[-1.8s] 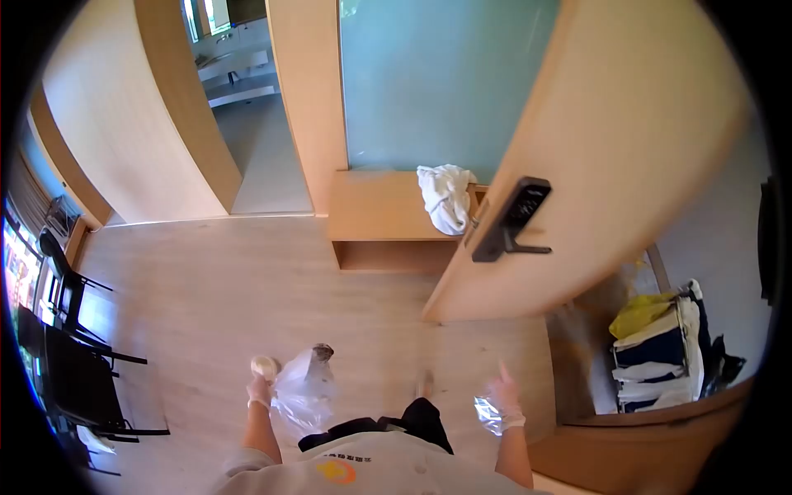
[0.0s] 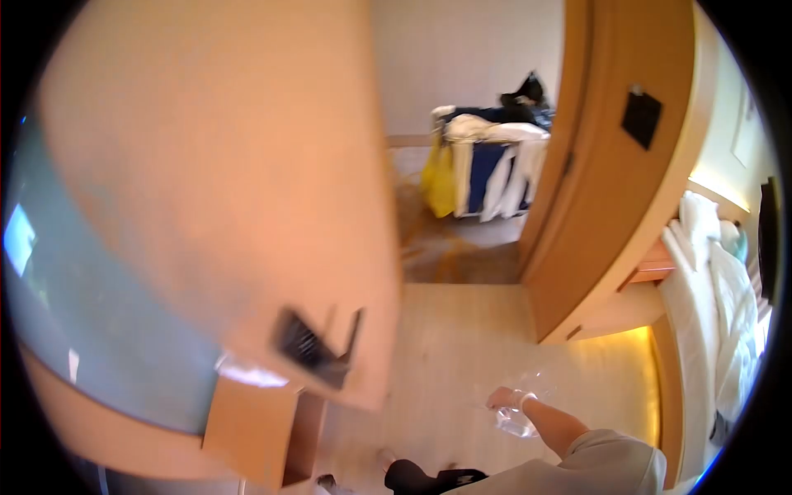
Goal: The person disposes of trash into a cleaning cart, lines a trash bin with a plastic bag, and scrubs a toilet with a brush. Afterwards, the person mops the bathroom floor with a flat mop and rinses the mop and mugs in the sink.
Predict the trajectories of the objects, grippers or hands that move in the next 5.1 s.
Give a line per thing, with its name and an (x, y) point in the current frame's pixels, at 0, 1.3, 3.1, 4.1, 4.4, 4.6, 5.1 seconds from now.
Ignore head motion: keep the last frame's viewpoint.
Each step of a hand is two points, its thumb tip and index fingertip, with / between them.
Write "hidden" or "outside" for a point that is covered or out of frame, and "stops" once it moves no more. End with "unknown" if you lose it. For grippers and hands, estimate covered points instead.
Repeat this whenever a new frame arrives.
translucent bag of trash: (329, 486) (442, 97) (531, 110) stops
paper cup: hidden (446, 71) (543, 95) hidden hidden hidden hidden
clear plastic bottle: (515, 422) (520, 86) (541, 92) (500, 88) (449, 113) (425, 121) (435, 172)
left hand: (333, 481)/(328, 482) (437, 72)/(436, 74) (539, 101)/(540, 102) (490, 87)/(493, 92) (419, 128)/(420, 130) (418, 155)/(418, 157) (427, 173)/(429, 175)
right hand: (498, 398)/(499, 400) (528, 77)/(524, 75) (545, 91)/(545, 89) (506, 80)/(506, 76) (456, 105)/(454, 103) (428, 113)/(425, 113) (439, 163)/(438, 165)

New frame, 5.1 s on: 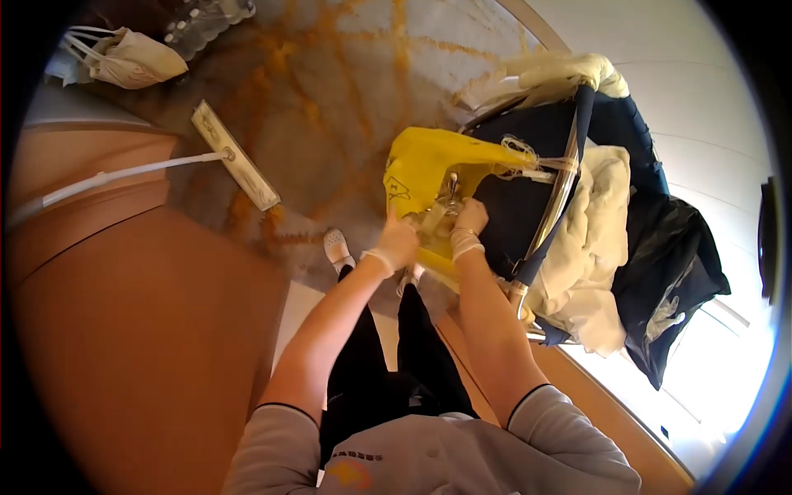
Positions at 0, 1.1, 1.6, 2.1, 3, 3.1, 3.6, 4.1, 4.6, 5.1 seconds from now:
white towel: (596, 223) (598, 212) (634, 254) (635, 268) (623, 309) (626, 311) (585, 240) (630, 183) hidden hidden
left hand: (408, 250)/(413, 240) (475, 269)/(483, 248) (606, 266)/(596, 266) (612, 281)/(604, 264) (601, 380)/(600, 363) (603, 388)/(603, 369) (624, 368)/(617, 348) unknown
right hand: (469, 198)/(464, 197) (570, 243)/(579, 239) (604, 275)/(595, 272) (602, 307)/(595, 292) (573, 320)/(567, 317) (569, 319)/(563, 316) (540, 313)/(546, 312) (565, 209)/(565, 217) outside unknown

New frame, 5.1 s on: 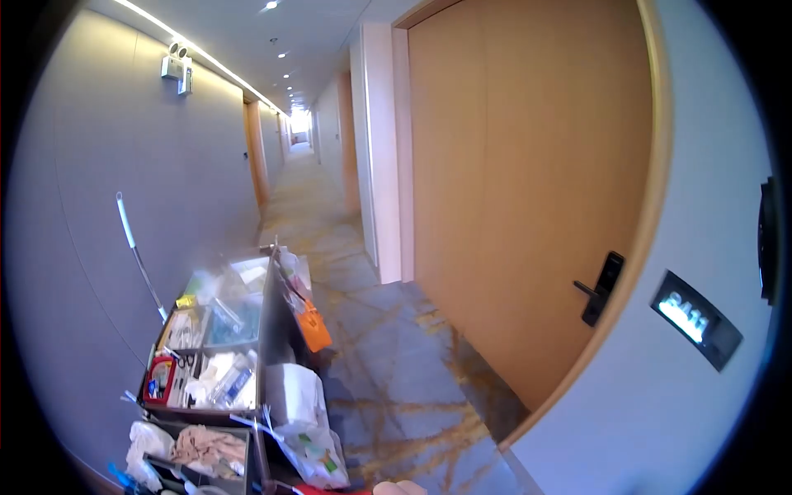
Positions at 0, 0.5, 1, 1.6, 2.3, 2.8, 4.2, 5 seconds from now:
white plastic bag: hidden hidden hidden hidden (291, 286) (302, 272) (353, 305) (391, 320)
left hand: (417, 438)/(422, 429) (396, 258)/(400, 254) (311, 200)/(316, 195) (286, 224)/(286, 227) (295, 292)/(292, 293) (311, 279)/(307, 281) (349, 317)/(341, 319) (395, 327)/(385, 340)
right hand: (485, 465)/(488, 470) (455, 363)/(461, 364) (344, 310)/(345, 313) (295, 297)/(293, 298) (286, 282)/(287, 285) (314, 269)/(313, 269) (338, 298)/(339, 299) (322, 292)/(318, 293)

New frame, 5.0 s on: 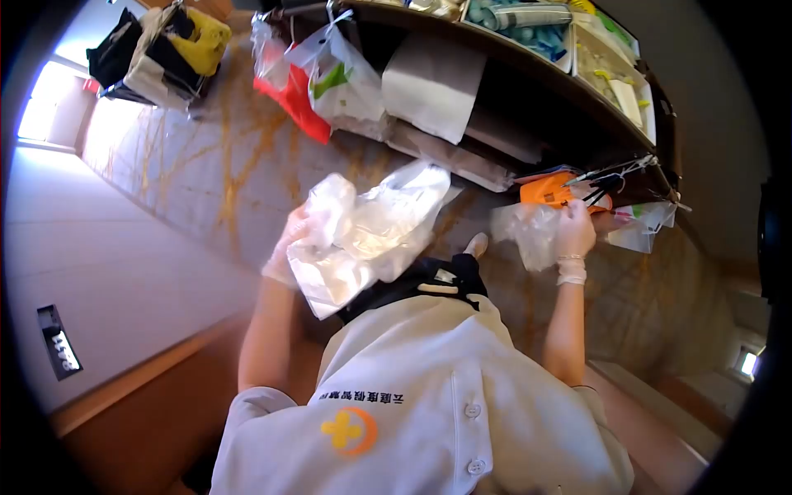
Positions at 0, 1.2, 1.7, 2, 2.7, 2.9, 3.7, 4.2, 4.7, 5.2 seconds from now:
white plastic bag: (365, 238) (394, 296) (390, 289) (371, 293) (357, 296) stops
clear plastic bag: (528, 233) (445, 234) (447, 237) (460, 237) (650, 292) (646, 265) (270, 218) (187, 145) outside outside
left hand: (323, 218)/(337, 197) (397, 259)/(391, 251) (408, 254)/(410, 246) (429, 256)/(433, 248) (515, 264)/(516, 245) (598, 249)/(583, 216) (256, 216)/(259, 201) (179, 144)/(186, 138) outside outside
right hand: (564, 204)/(567, 200) (402, 284)/(408, 280) (391, 283)/(394, 279) (408, 285)/(406, 281) (649, 274)/(646, 277) (619, 244)/(614, 245) (328, 73)/(320, 73) (333, 94)/(339, 97) (332, 99)/(339, 103) (295, 68)/(304, 68)

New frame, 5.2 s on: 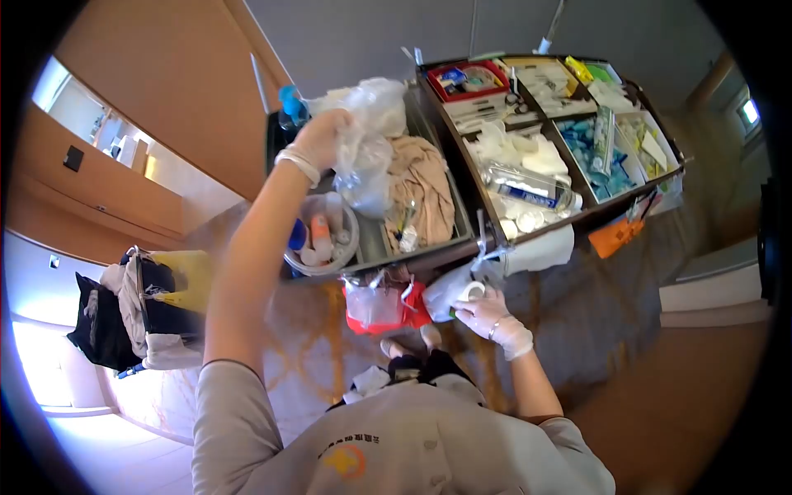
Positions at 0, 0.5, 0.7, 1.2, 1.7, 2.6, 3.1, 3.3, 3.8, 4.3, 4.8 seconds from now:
clear plastic bag: (365, 148) (235, 176) (187, 236) (169, 304) (126, 303) (148, 355) (145, 343) (146, 339) (135, 268) (137, 188) (135, 197)
toilet paper roll: (471, 295) (476, 354) (361, 361) (220, 340) (181, 291) (126, 265) (118, 269) (138, 232) (316, 133) (328, 85) (228, 131)
gray cleaning caddy with supplies: (365, 186) (290, 211) (227, 256) (177, 311) (137, 313) (170, 346) (165, 339) (168, 342) (139, 269) (164, 199) (158, 195)
bunch of small used toiletry bottles: (407, 233) (407, 233) (407, 233) (223, 323) (182, 299) (117, 276) (94, 291) (94, 291) hidden hidden hidden
flat mop with gray handle: (259, 84) (259, 84) (259, 84) (259, 84) (259, 84) (259, 84) (259, 84) (259, 84) (259, 84) (246, 74) (137, 98)
left hand: (351, 134)/(355, 133) (231, 174)/(239, 165) (173, 229)/(180, 222) (158, 296)/(159, 293) (121, 309)/(121, 303) (151, 360)/(149, 357) (144, 351)/(143, 349) (142, 349)/(143, 347) (128, 236)/(130, 234) (130, 189)/(129, 190) (125, 206)/(128, 202)
right hand: (461, 318)/(460, 309) (514, 359)/(498, 347) (383, 342)/(367, 334) (200, 325)/(212, 320) (163, 298)/(173, 289) (115, 275)/(114, 277) (109, 274)/(113, 274) (127, 234)/(130, 237) (316, 117)/(320, 120) (313, 76)/(318, 79) (215, 123)/(221, 120)

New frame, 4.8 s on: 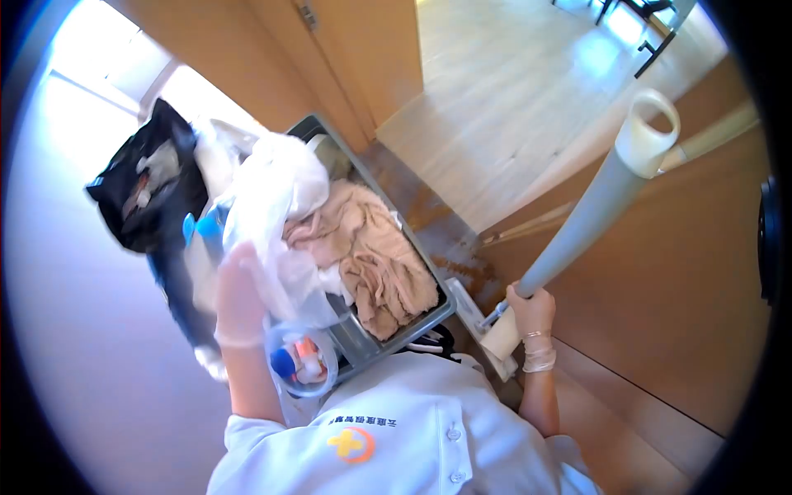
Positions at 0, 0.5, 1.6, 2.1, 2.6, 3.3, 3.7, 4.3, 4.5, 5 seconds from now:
clear plastic bag: (278, 254) (298, 244) (322, 122) (323, 159) (243, 153) (349, 173) (352, 175) (375, 188) (443, 233) (456, 215)
toilet paper roll: (502, 334) (543, 304) (544, 344) (460, 490) (185, 460) (190, 316) (178, 295) (126, 295) (150, 335) (218, 466)
gray cleaning caddy with supplies: (328, 260) (324, 255) (335, 172) (333, 205) (230, 241) (319, 188) (332, 188) (338, 228) (398, 247) (410, 242)
flat mop with gray handle: (526, 291) (588, 269) (611, 346) outside outside (182, 353) (172, 327) (99, 321) (114, 362) outside
left hand: (244, 251)/(260, 244) (265, 233)/(287, 211) (291, 126)/(310, 121) (315, 135)/(326, 140) (236, 137)/(241, 144) (347, 151)/(361, 173) (367, 137)/(384, 167) (395, 158)/(398, 186) (480, 197)/(484, 219) (467, 164)/(478, 172)
right hand: (510, 288)/(518, 288) (588, 261)/(587, 261) (606, 333)/(604, 336) outside outside (179, 364)/(184, 372) (162, 331)/(165, 338) (113, 322)/(122, 335) (147, 375)/(156, 392) outside

